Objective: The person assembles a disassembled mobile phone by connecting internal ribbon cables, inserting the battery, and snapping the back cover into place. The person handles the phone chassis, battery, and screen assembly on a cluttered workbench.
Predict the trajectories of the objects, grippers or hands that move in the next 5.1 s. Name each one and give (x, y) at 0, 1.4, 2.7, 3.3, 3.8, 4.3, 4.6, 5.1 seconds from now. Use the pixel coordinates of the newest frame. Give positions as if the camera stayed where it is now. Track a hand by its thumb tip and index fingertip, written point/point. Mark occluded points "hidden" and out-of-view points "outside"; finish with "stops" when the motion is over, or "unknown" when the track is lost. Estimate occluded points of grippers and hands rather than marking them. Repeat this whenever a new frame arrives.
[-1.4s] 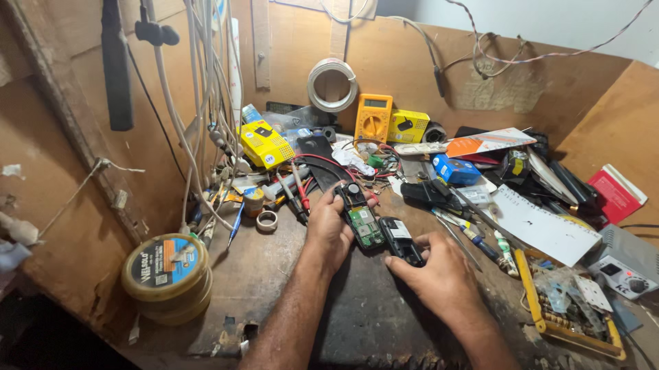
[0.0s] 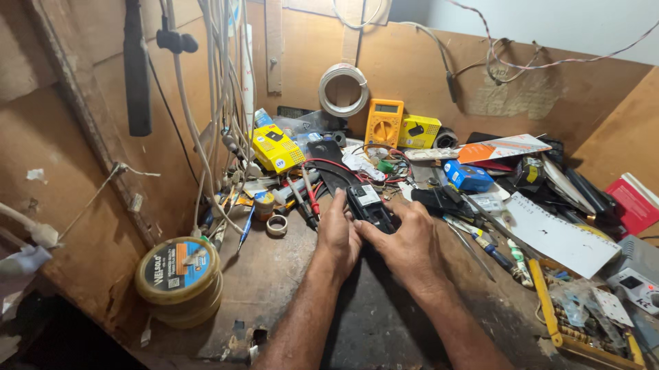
black phone rear housing: (370, 210) (373, 221) (409, 214) stops
black phone front cover with keypad: hidden hidden (372, 227) (372, 218) (380, 208) (395, 206) (460, 210) (475, 249)
left hand: (340, 189)/(363, 188) (364, 194)/(371, 194) (346, 192)/(362, 190) (344, 196)/(365, 193) (362, 195)/(372, 194) (368, 203)/(373, 195) (366, 202)/(372, 199) (343, 186)/(380, 196)
right hand: (360, 227)/(381, 203) (366, 249)/(387, 216) (384, 225)/(394, 220) (363, 232)/(380, 215) (386, 218)/(385, 212) (413, 207)/(413, 209) (482, 209)/(480, 209) (383, 226)/(397, 210)

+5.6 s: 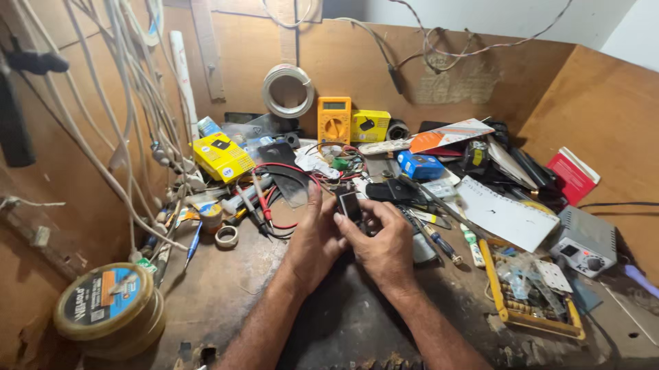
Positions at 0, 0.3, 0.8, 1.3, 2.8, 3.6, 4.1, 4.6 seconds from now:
phone circuit board with screen: (352, 211) (401, 197) (410, 196) (396, 195) (338, 190) (348, 212) (349, 210) (340, 207)
black phone rear housing: (352, 211) (352, 211) (372, 220) (334, 191) (327, 198) (344, 225) (359, 222) (338, 215)
left hand: (311, 188)/(357, 197) (327, 189)/(336, 192) (363, 211)/(330, 193) (328, 197)/(316, 162) (325, 194)/(332, 171) (315, 185)/(341, 195) (328, 212)/(327, 190) (326, 215)/(328, 193)
right hand: (339, 219)/(358, 206) (388, 198)/(393, 191) (394, 195)/(413, 194) (382, 197)/(396, 192) (323, 191)/(346, 185) (353, 237)/(352, 196) (347, 237)/(356, 200) (331, 217)/(337, 193)

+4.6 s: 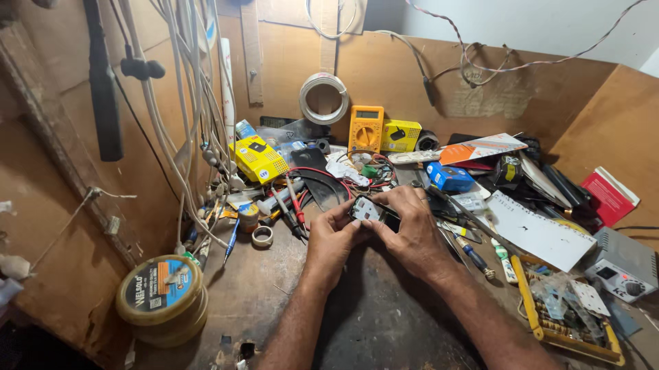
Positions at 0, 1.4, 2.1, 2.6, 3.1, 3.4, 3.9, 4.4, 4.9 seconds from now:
black phone rear housing: (377, 221) (383, 232) (383, 226) (384, 223) (384, 223) (384, 225) (367, 225) stops
left hand: (360, 221)/(362, 199) (354, 202)/(350, 198) (347, 208)/(340, 200) (345, 205)/(341, 199) (347, 206)/(341, 199) (347, 207)/(340, 199) (338, 219)/(333, 198) stops
right hand: (368, 223)/(375, 200) (376, 208)/(375, 206) (362, 234)/(367, 209) (364, 230)/(366, 206) (366, 231)/(371, 204) (366, 233)/(371, 206) (372, 223)/(378, 202) (360, 226)/(366, 204) (359, 227)/(365, 207)

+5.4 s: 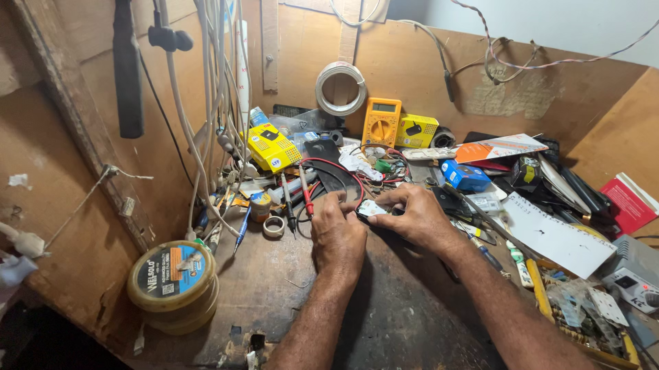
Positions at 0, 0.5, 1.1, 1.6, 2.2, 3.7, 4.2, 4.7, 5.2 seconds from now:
phone circuit board with screen: (378, 212) (380, 212) (380, 212) (379, 212) (380, 212) (377, 210) (378, 210) (385, 213) (402, 202)
left hand: (353, 214)/(344, 195) (349, 205)/(339, 197) (356, 205)/(338, 193) (355, 206)/(335, 192) (353, 206)/(335, 191) (349, 205)/(336, 186) (349, 206)/(335, 187) (333, 187)/(332, 189) (376, 191)/(383, 200)
right hand: (372, 222)/(378, 202) (373, 222)/(376, 205) (373, 224)/(377, 204) (372, 225)/(376, 203) (373, 223)/(376, 203) (376, 222)/(377, 201) (376, 223)/(377, 201) (377, 229)/(379, 197) (391, 209)/(415, 186)

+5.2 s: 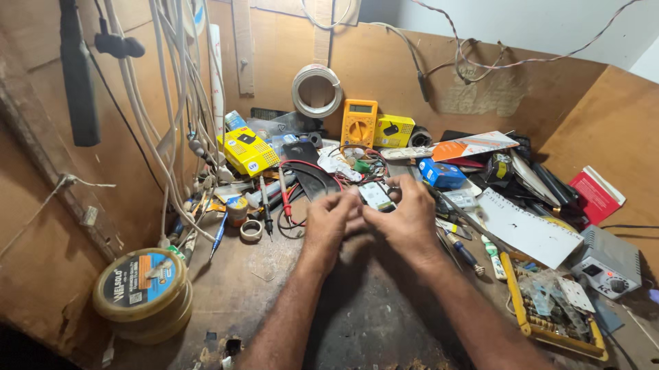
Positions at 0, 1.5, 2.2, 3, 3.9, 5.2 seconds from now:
phone circuit board with screen: (378, 200) (372, 232) stops
left hand: (352, 190)/(359, 198) (361, 209)/(364, 209) stops
right hand: (366, 207)/(390, 184) (368, 199)/(367, 201) (367, 202)/(367, 202) (368, 200)/(368, 203) (375, 197)/(370, 199) (372, 208)/(373, 210)

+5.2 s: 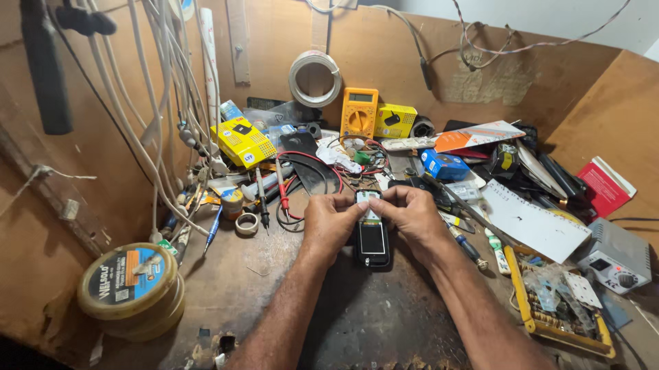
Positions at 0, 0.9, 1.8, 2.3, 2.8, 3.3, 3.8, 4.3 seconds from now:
phone circuit board with screen: (371, 223) (351, 196) (362, 209) (361, 207) (363, 210) (362, 210) (363, 214) (361, 204)
black phone rear housing: (373, 237) (358, 203) (369, 211) (367, 208) (368, 211) (367, 212) (368, 215) (366, 205)
left hand: (365, 204)/(362, 205) (341, 194)/(330, 186) (361, 214)/(363, 200) (358, 211)/(359, 199) (360, 216)/(362, 201) (359, 214)/(360, 202) (360, 217)/(363, 207) (355, 206)/(360, 198)
right hand: (372, 202)/(373, 204) (387, 188)/(373, 193) (381, 201)/(381, 191) (397, 190)/(392, 193) (395, 193)/(395, 198) (396, 196)/(394, 198) (394, 199)/(396, 203) (404, 188)/(395, 187)

